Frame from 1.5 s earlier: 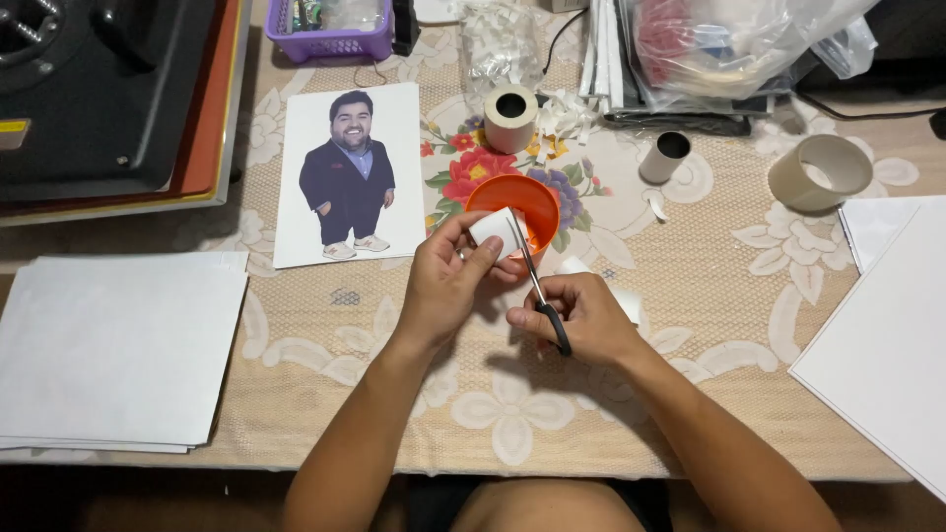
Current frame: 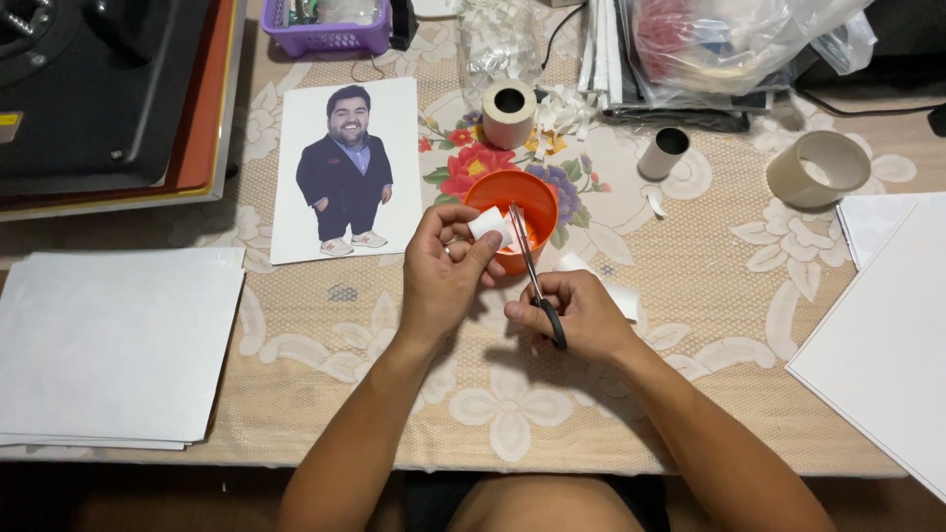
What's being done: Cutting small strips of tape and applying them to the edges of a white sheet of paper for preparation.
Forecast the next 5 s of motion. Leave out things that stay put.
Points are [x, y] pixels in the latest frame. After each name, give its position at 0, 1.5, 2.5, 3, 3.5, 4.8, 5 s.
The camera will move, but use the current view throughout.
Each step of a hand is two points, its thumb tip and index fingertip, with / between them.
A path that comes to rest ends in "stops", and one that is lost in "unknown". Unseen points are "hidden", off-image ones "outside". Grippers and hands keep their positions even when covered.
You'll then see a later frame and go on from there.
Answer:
black-handled scissors: [538, 294] [535, 301] [534, 304] [534, 303] [533, 303] [649, 290] [630, 292]
white folded tape piece: [489, 226] [508, 243] [515, 248] [519, 249] [515, 248] hidden hidden
left hand: [491, 235]/[473, 216] [496, 243]/[492, 226] [501, 246]/[502, 239] [502, 249]/[503, 242] [501, 250]/[500, 245] [508, 248]/[515, 238] [531, 270]/[548, 262]
right hand: [506, 313]/[521, 319] [504, 321]/[520, 326] [497, 324]/[513, 331] [496, 324]/[512, 332] [499, 320]/[516, 328] [618, 319]/[638, 266] [625, 317]/[631, 268]

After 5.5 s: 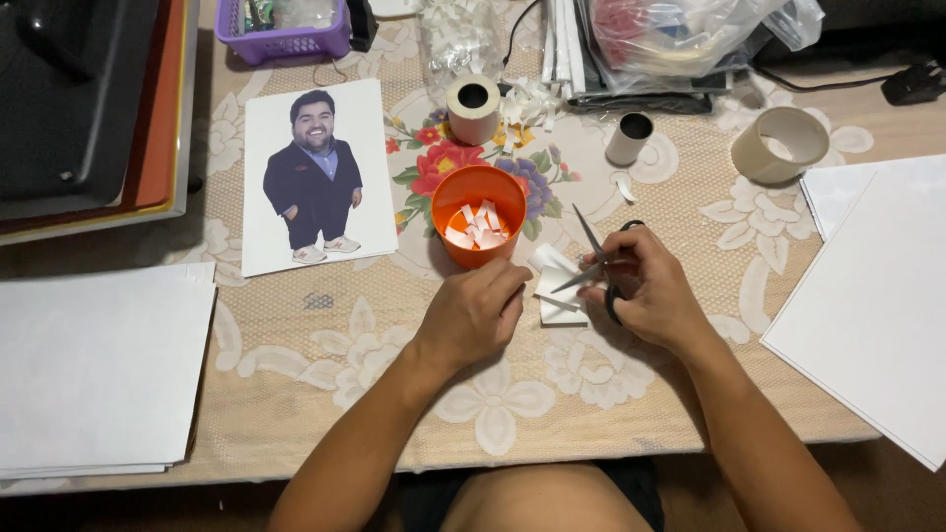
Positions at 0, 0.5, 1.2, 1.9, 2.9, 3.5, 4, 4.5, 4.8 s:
black-handled scissors: [606, 267] [619, 314] [579, 318] [552, 320] [548, 319] [514, 279] [510, 288] [511, 289] [507, 280]
white folded tape piece: [559, 287] [566, 308] [502, 269] [477, 274] [483, 271] [449, 243] stops
left hand: [516, 285]/[528, 282] [532, 283]/[556, 299] [519, 284]/[519, 265] [510, 285]/[507, 259] [509, 280]/[501, 250] [476, 246]/[464, 222] [476, 242]/[460, 221] [479, 250]/[462, 227] [475, 244]/[454, 221]
right hand: [579, 299]/[602, 256] [593, 311]/[619, 301] [550, 352]/[559, 310] [523, 357]/[533, 338] [521, 346]/[540, 337] [490, 311]/[507, 309] [477, 318]/[494, 320] [488, 316]/[508, 314] [483, 309]/[502, 303]

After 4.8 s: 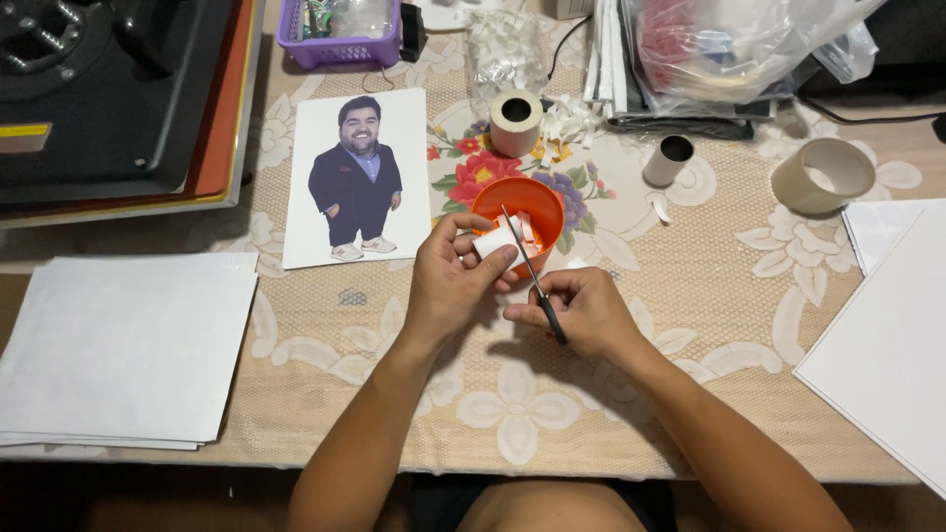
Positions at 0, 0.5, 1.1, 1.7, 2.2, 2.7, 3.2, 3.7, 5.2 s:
black-handled scissors: [540, 290] [541, 300] [542, 302] [540, 301] [536, 294] [533, 299] [535, 302] [535, 302] [621, 280]
white folded tape piece: [497, 245] [507, 250] [515, 258] [514, 255] [503, 250] [497, 235] [515, 246] [516, 251] hidden
left hand: [513, 251]/[493, 228] [487, 240]/[493, 233] [501, 251]/[504, 243] [502, 250]/[496, 239] [500, 247]/[485, 244] [487, 235]/[484, 234] [502, 249]/[500, 248] [506, 253]/[502, 254] [511, 266]/[497, 203]
right hand: [515, 316]/[533, 312] [508, 323]/[524, 328] [506, 325]/[525, 330] [507, 324]/[526, 329] [508, 317]/[527, 319] [502, 329]/[518, 331] [501, 326]/[520, 329] [500, 327]/[519, 331] [600, 315]/[615, 257]

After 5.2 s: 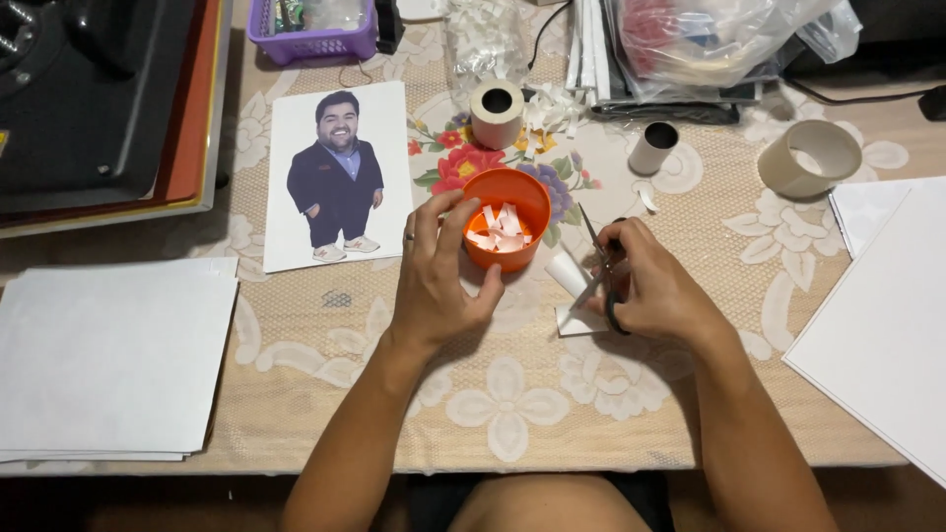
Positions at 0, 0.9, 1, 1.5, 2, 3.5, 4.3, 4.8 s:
black-handled scissors: [608, 273] [630, 267] [620, 274] [580, 301] [560, 317] [555, 310] [537, 283] [535, 294]
white folded tape piece: [569, 273] [560, 276] [550, 287] [506, 269] [514, 270] [511, 267] [467, 232] [472, 232]
left hand: [494, 263]/[476, 200] [557, 317]/[526, 242] [562, 318]/[541, 254] [528, 279]/[518, 261] [532, 277]/[527, 267] [527, 271]/[520, 262] [469, 237]/[474, 225] [482, 237]/[481, 229]
right hand: [587, 310]/[600, 250] [585, 287]/[621, 230] [576, 297]/[613, 237] [544, 336]/[553, 294] [533, 347]/[544, 322] [528, 337]/[542, 331] [506, 299]/[523, 306] [501, 325]/[516, 321]

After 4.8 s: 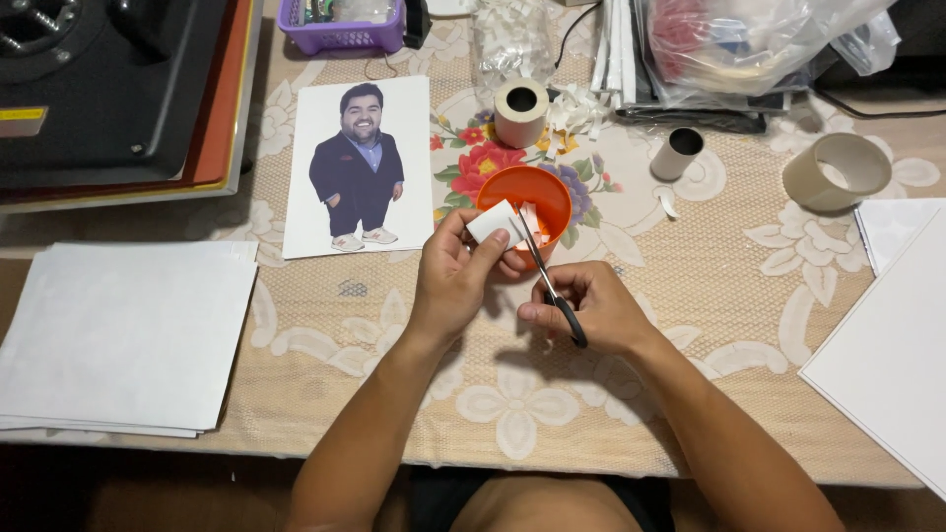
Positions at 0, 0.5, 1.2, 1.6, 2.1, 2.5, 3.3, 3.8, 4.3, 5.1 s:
white folded tape piece: [494, 225] [507, 235] [503, 231] [503, 224] [513, 234] [510, 234] [513, 240] [505, 229] [520, 240] [515, 240]
left hand: [502, 231]/[501, 223] [518, 243]/[516, 235] [519, 239]/[515, 233] [514, 239]/[502, 230] [528, 245]/[514, 236] [527, 244]/[515, 236] [506, 234]/[509, 237] [502, 228]/[502, 236] [516, 237]/[514, 245] [503, 233]/[512, 240]

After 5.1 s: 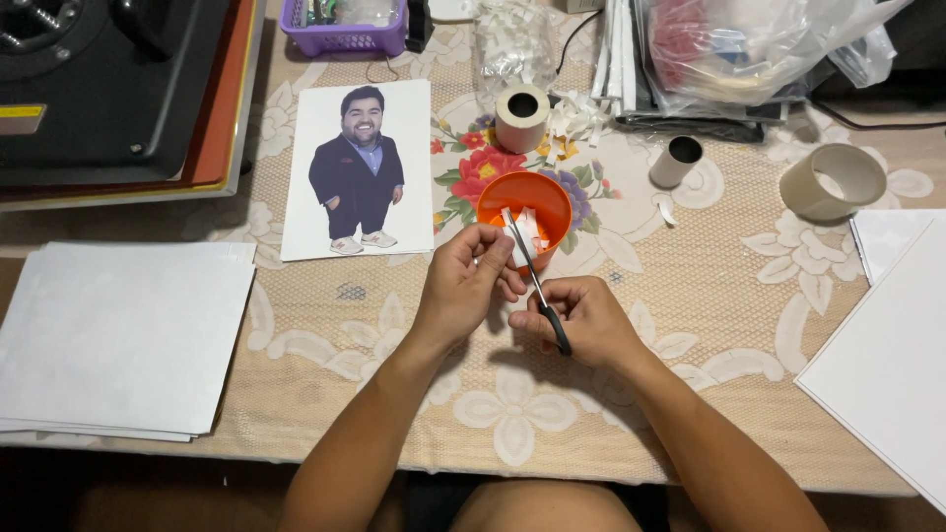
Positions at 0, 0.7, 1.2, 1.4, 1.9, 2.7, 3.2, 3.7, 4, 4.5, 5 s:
black-handled scissors: [541, 300] [550, 287] [648, 278] [613, 295] [658, 277] [619, 334] [582, 321] stops
orange plastic cup: [525, 214] [525, 214] [525, 214] [527, 218] [545, 223] stops
white folded tape piece: hidden hidden [595, 328] [595, 328] [612, 294] [563, 286] [518, 256] [541, 268] stops
left hand: [505, 239]/[513, 247] [497, 223]/[512, 231] [543, 267]/[494, 206] [535, 269]/[499, 205] [554, 279]/[519, 207] [566, 292]/[563, 273] [520, 262]/[512, 247] [550, 282]/[542, 257] [546, 274]/[541, 259] stops
right hand: [510, 324]/[528, 322] [525, 297]/[535, 315] [615, 307]/[630, 260] [604, 329]/[605, 287] [625, 294]/[655, 273] [582, 314]/[609, 333] [546, 349]/[563, 324] [533, 362]/[545, 341] stops

